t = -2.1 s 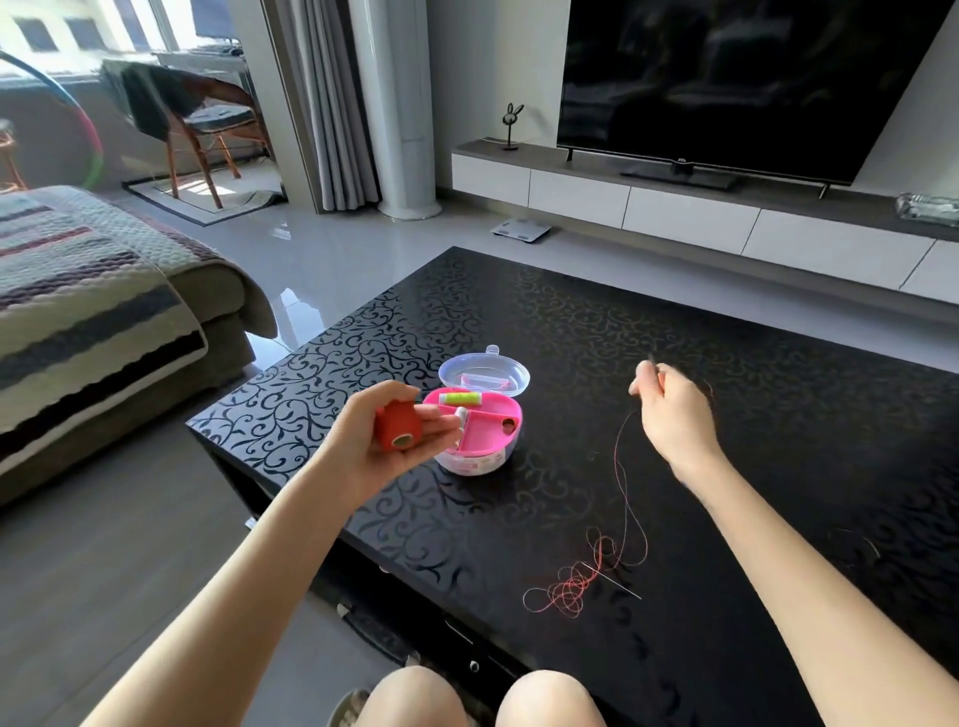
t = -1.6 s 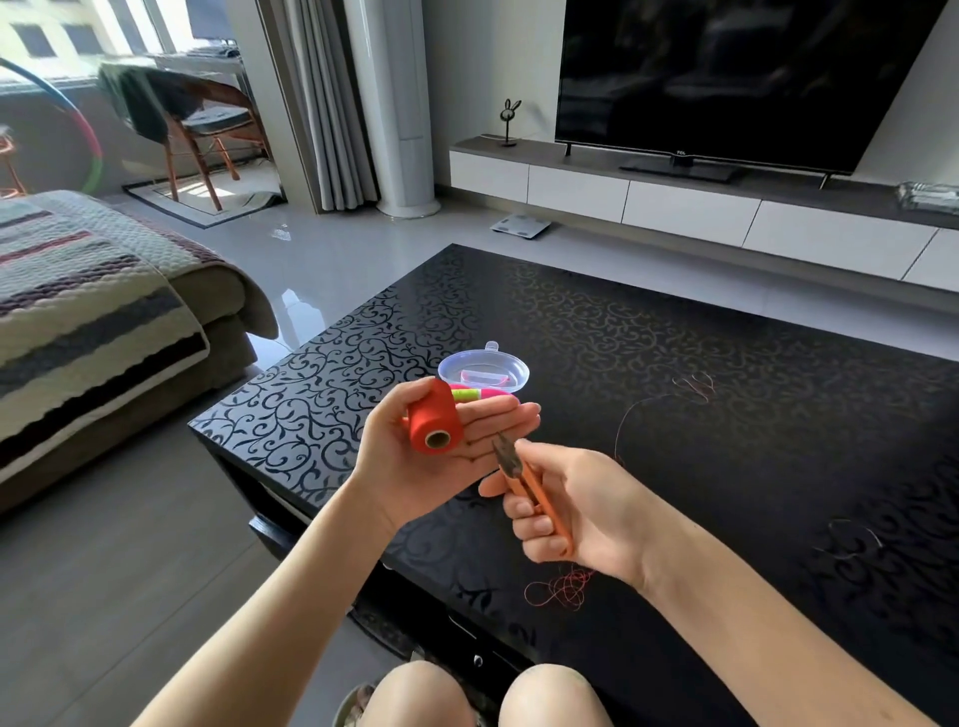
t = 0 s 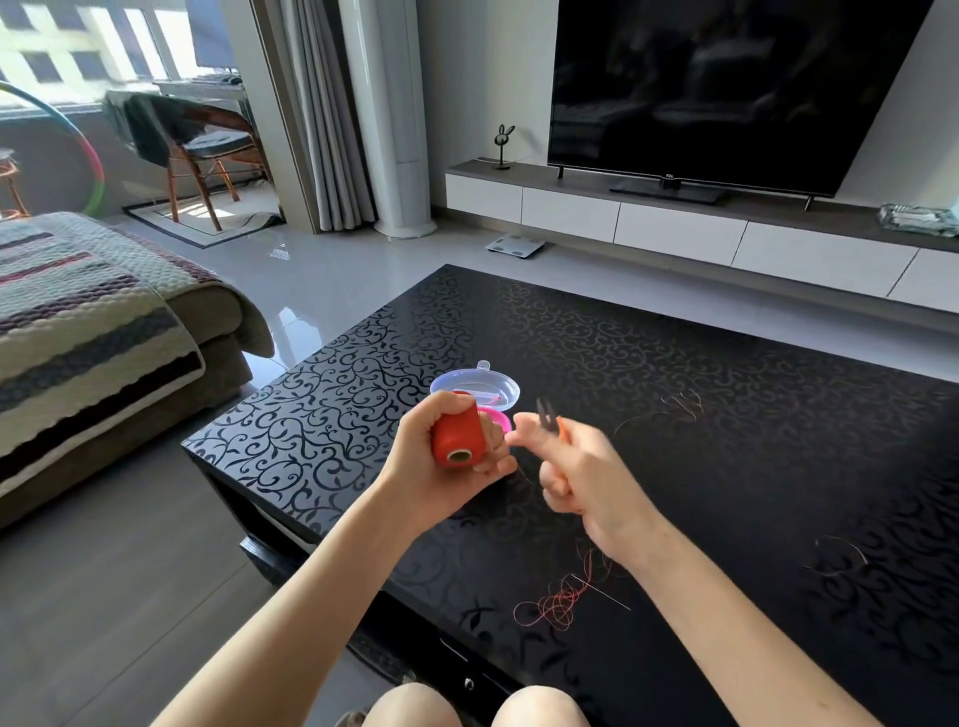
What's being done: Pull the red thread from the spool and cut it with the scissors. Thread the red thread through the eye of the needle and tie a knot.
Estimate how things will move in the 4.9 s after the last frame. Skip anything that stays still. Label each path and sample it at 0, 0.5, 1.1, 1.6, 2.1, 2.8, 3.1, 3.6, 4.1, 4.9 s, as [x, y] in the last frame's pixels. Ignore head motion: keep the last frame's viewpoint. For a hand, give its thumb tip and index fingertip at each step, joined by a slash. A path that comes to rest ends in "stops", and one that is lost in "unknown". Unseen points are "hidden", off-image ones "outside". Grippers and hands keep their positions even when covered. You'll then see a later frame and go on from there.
red thread spool: [457, 435] [435, 415] [484, 411] [557, 416] [548, 426] stops
orange thread snips: [550, 424] [598, 414] [616, 405] [652, 413] [651, 428] [672, 454] [680, 501] [691, 512] stops
long red thread: [568, 600] [574, 584] [574, 576] [572, 578] [573, 581] [570, 584] [569, 594] [569, 592] [569, 592] [643, 546]
sewing needle: [601, 592] [601, 592] [601, 592] [601, 592] [601, 592] [601, 592] [601, 592] [601, 592] [601, 592] [607, 561]
left hand: [490, 413]/[487, 430] [463, 399]/[460, 402] [476, 414]/[478, 403] [552, 417]/[546, 400] [545, 430]/[534, 403] [589, 449]/[589, 467] [593, 480]/[585, 499] [612, 513]/[610, 528] [605, 509]/[592, 529] [581, 623]/[593, 612]
right hand: [513, 412]/[509, 443] [546, 420]/[549, 443] [575, 406]/[572, 429] [610, 409]/[602, 428] [612, 424]/[605, 442] [628, 447]/[616, 469] [681, 509]/[680, 511] [573, 510]/[561, 473] [607, 517]/[600, 525] [678, 536]/[675, 542]

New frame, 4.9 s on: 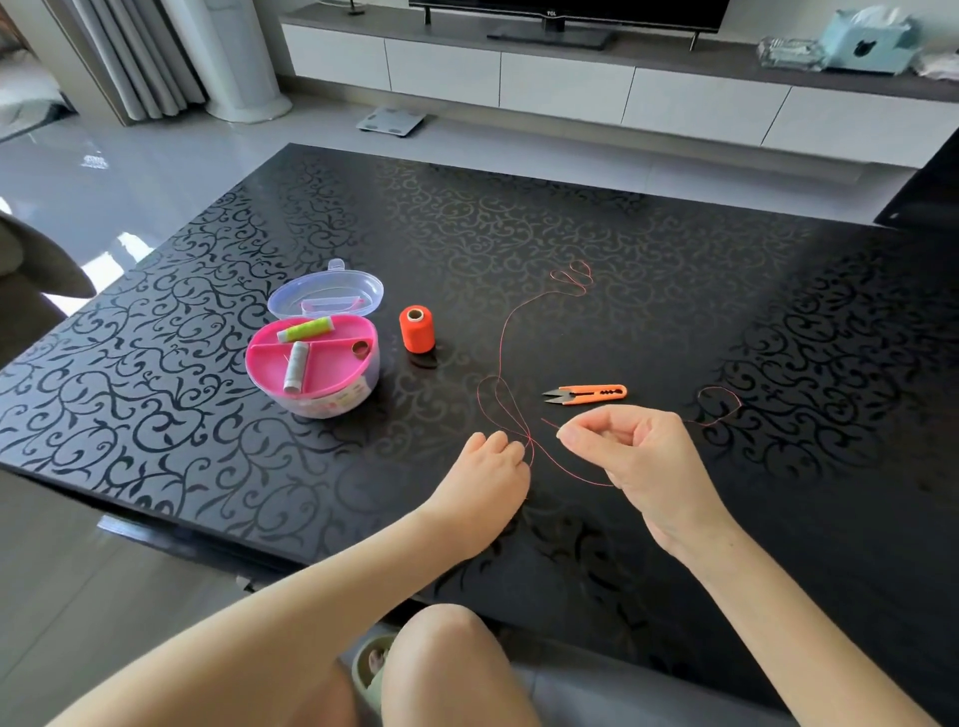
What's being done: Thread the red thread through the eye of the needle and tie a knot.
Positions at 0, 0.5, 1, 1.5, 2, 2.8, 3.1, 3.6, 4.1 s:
long red thread: [530, 442] [474, 503] [465, 497] [461, 497] [459, 501] [447, 502] stops
sewing needle: [494, 463] [495, 444] [457, 443] [449, 455] [438, 455] [464, 454] stops
left hand: [481, 528]/[489, 517] [506, 421]/[516, 421] [456, 418]/[461, 406] [460, 419]/[464, 427] [453, 416]/[458, 427] [465, 452]/[465, 432] stops
right hand: [562, 428]/[558, 435] [542, 407]/[543, 423] [481, 412]/[488, 420] [469, 428]/[477, 437] [456, 425]/[450, 426] [474, 414]/[467, 419] [470, 417]/[465, 422] stops

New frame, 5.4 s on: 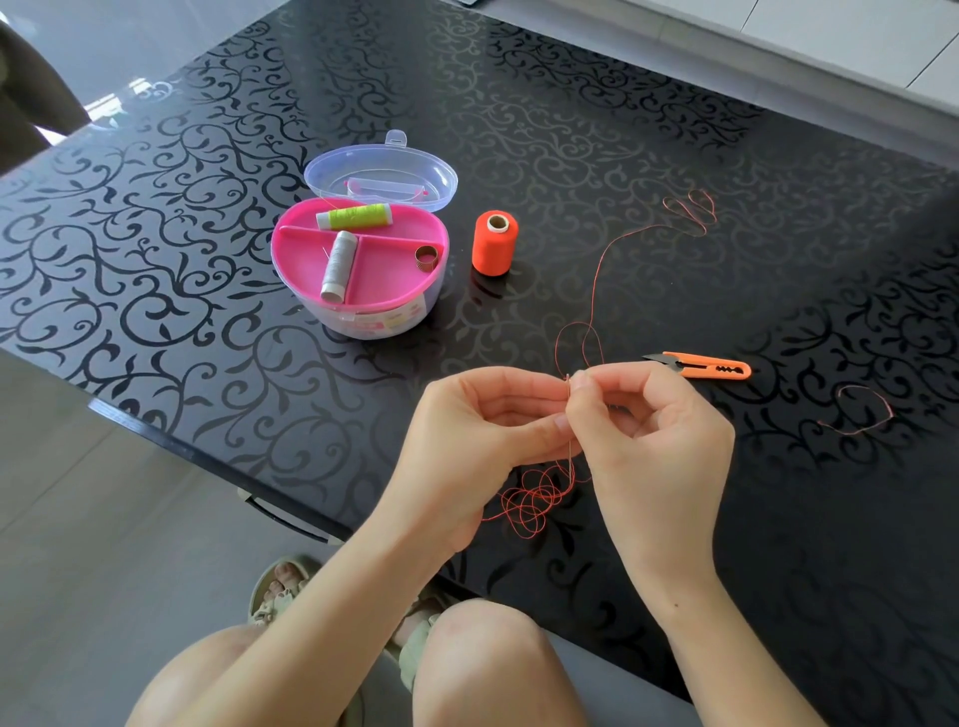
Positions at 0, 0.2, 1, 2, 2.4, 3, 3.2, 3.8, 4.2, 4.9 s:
sewing needle: [569, 429] [570, 428] [570, 429] [537, 429] [535, 429] [536, 434] [530, 447] [553, 447] [559, 453] [561, 456]
left hand: [585, 425]/[582, 400] [589, 422]/[585, 395] [581, 421]/[581, 398] [545, 414]/[565, 405] [559, 405]/[563, 413] [556, 412]/[559, 429] [542, 428]/[557, 431] [564, 451]/[566, 423] [573, 451]/[574, 434] [576, 450]/[577, 432]
right hand: [571, 375]/[571, 384] [579, 378]/[574, 384] [573, 377]/[572, 380] [574, 393]/[569, 416] [563, 402]/[565, 418] [564, 416]/[561, 434] [573, 402]/[570, 413] [566, 408]/[563, 417] stops

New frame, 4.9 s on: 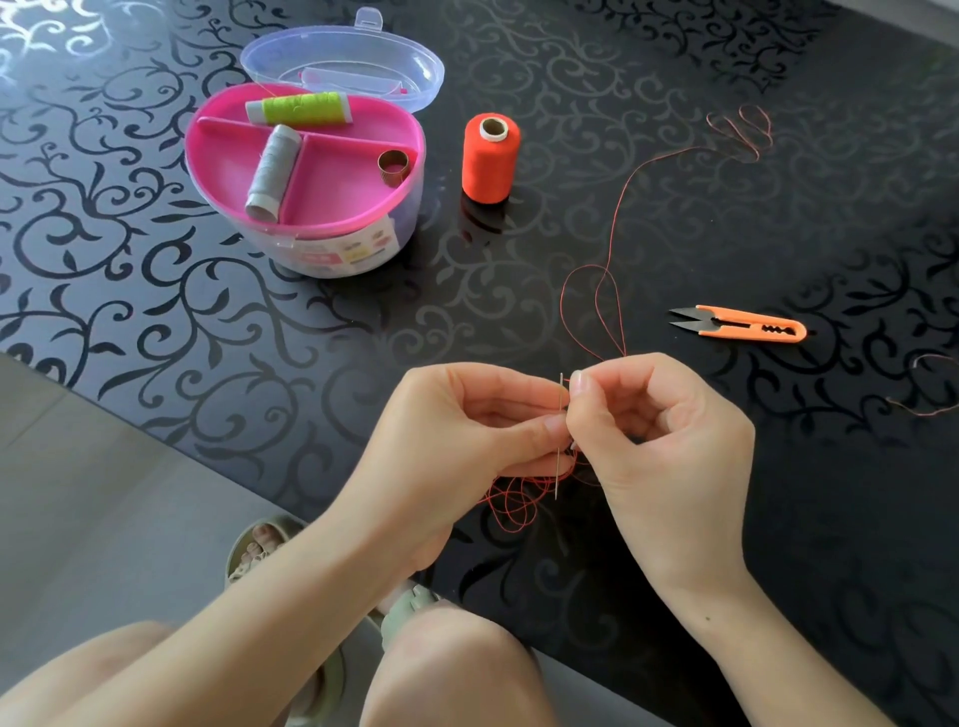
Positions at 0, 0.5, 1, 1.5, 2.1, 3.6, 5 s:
sewing needle: [559, 436] [560, 437] [562, 439] [561, 435] [575, 413] hidden hidden
left hand: [579, 430]/[581, 405] [578, 429]/[582, 406] [577, 429]/[586, 408] [581, 430]/[589, 408] [592, 414]/[577, 383] unknown
right hand: [569, 374]/[566, 389] [569, 372]/[568, 385] [567, 373]/[565, 387] [573, 370]/[559, 388] [581, 348]/[570, 377] unknown

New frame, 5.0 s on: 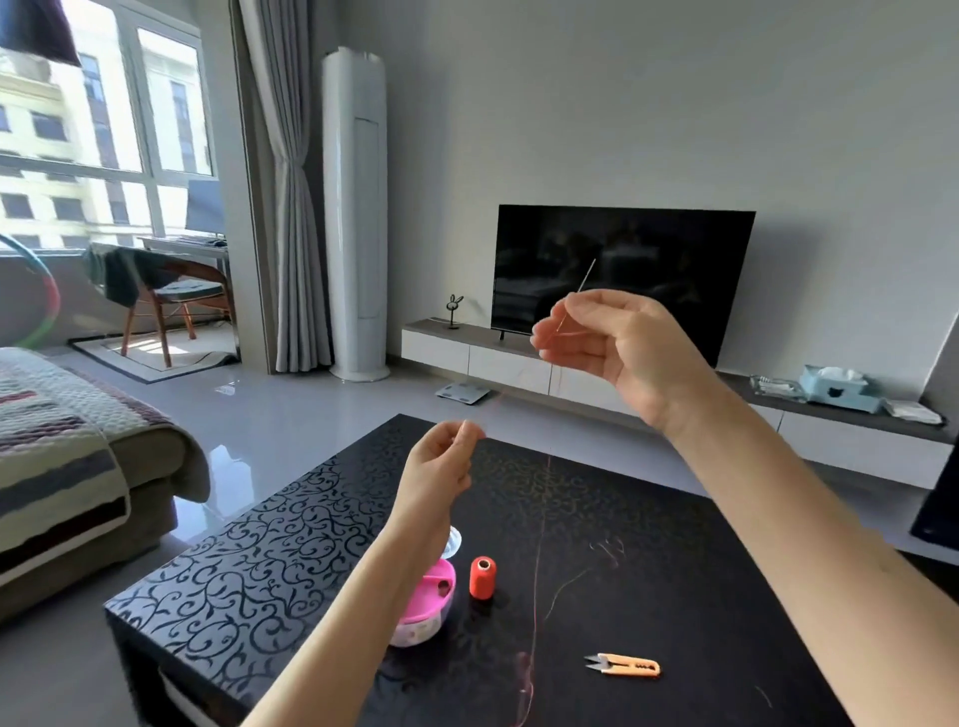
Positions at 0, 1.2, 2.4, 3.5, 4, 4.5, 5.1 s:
long red thread: [532, 645] [590, 497] [586, 490] [559, 640] [544, 558] [519, 542] [514, 470]
sewing needle: [581, 285] [701, 99] [759, 28] [711, 487] [645, 387] [592, 324] [663, 108]
left hand: [473, 424]/[485, 438] [406, 601]/[417, 617] [536, 616]/[538, 624] [326, 714]/[327, 644] [378, 545]/[368, 513] [544, 431]/[567, 454] [470, 507]/[484, 524]
right hand: [562, 304]/[547, 318] [675, 131]/[666, 136] [722, 54]/[715, 54] [700, 493]/[691, 499] [630, 392]/[622, 410] [578, 340]/[568, 362] [630, 146]/[618, 167]

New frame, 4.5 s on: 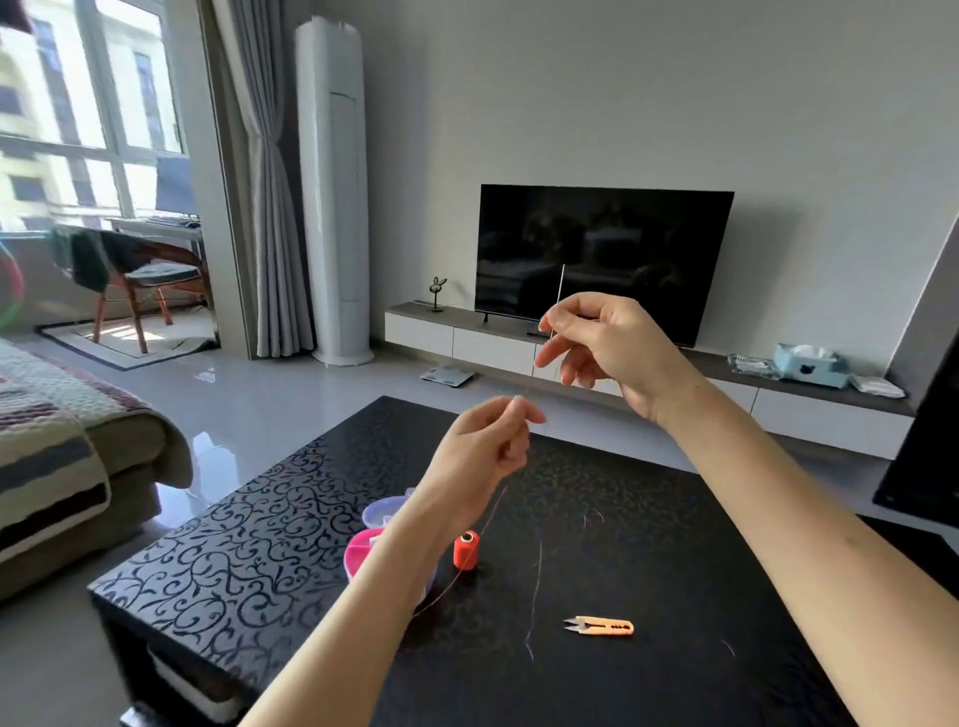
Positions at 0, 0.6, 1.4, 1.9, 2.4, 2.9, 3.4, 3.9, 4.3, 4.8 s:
long red thread: [494, 507] [490, 440] [514, 467] [557, 519] [468, 571] [446, 473] [457, 593] [439, 631] [482, 563] outside
sewing needle: [559, 291] [620, 82] [735, 19] [618, 169] [521, 294] [590, 460] [616, 522] [629, 557] stops
left hand: [519, 401]/[541, 422] [450, 480]/[464, 495] [367, 563]/[359, 585] [226, 661]/[214, 642] [437, 399]/[476, 400] [336, 490]/[347, 509] [363, 500]/[369, 517] [461, 526]/[459, 551] [365, 575]/[357, 608] [367, 573]/[368, 590]
right hand: [551, 312]/[542, 334] [598, 116]/[587, 137] [708, 60]/[695, 70] [731, 195]/[719, 195] [519, 314]/[514, 329] [690, 437]/[689, 429] [607, 533]/[606, 535] [445, 505]/[421, 528] [528, 547]/[536, 570] [390, 641]/[371, 644]

